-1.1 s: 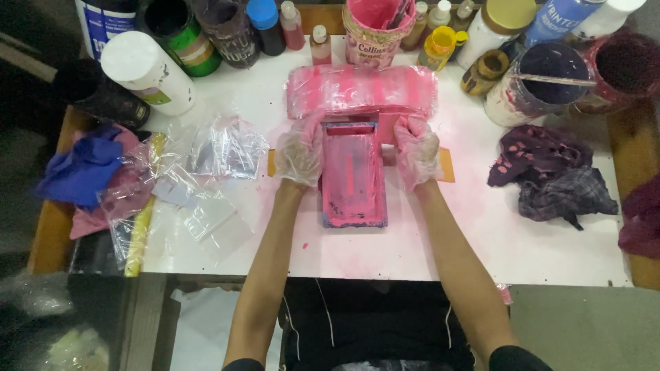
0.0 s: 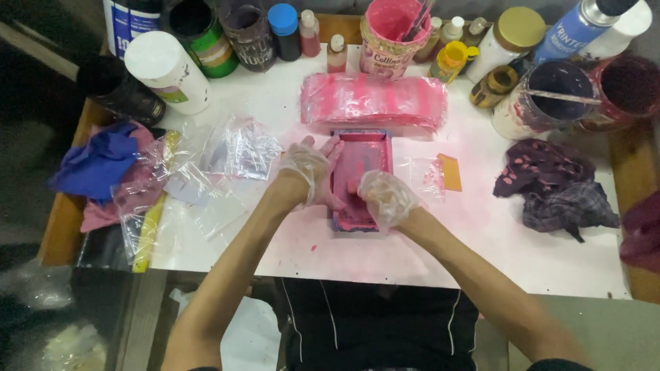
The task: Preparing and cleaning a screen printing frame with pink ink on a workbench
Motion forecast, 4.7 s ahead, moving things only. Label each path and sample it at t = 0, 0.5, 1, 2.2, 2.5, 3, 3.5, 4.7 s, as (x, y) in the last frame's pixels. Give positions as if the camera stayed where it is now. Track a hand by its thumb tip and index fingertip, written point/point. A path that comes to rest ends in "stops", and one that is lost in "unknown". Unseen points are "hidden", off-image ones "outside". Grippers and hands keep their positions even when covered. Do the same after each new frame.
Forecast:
small ink-covered orange squeegee: (357, 187) (374, 179) (372, 190) (352, 182) (362, 209) (355, 145) (356, 187) (351, 152)
left hand: (346, 213)/(346, 146) (341, 213)/(343, 147) (339, 211)/(342, 149) (333, 209)/(342, 148) (333, 209)/(341, 147) (331, 208)/(343, 148) (339, 209)/(340, 149) (332, 208)/(340, 147)
right hand: (343, 186)/(340, 179) (353, 179)/(363, 174) (365, 193)/(371, 188) (345, 186)/(351, 184) (363, 195)/(367, 192) (349, 151)/(350, 149) (359, 189)/(357, 187) (349, 158)/(348, 152)

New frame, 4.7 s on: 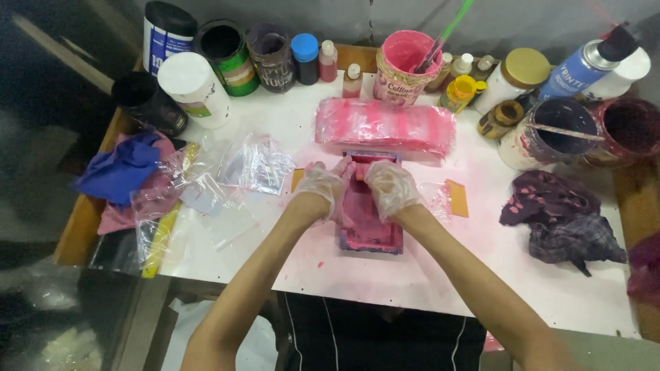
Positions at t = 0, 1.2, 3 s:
pink-inked screen printing frame: (371, 203) (373, 203) (295, 204)
small ink-covered orange squeegee: (363, 172) (371, 159) (277, 161)
left hand: (343, 225)/(354, 167) (352, 233)/(352, 167) (292, 196)/(297, 193)
right hand: (361, 178)/(360, 172) (410, 139)/(410, 122) (457, 164)/(446, 141)

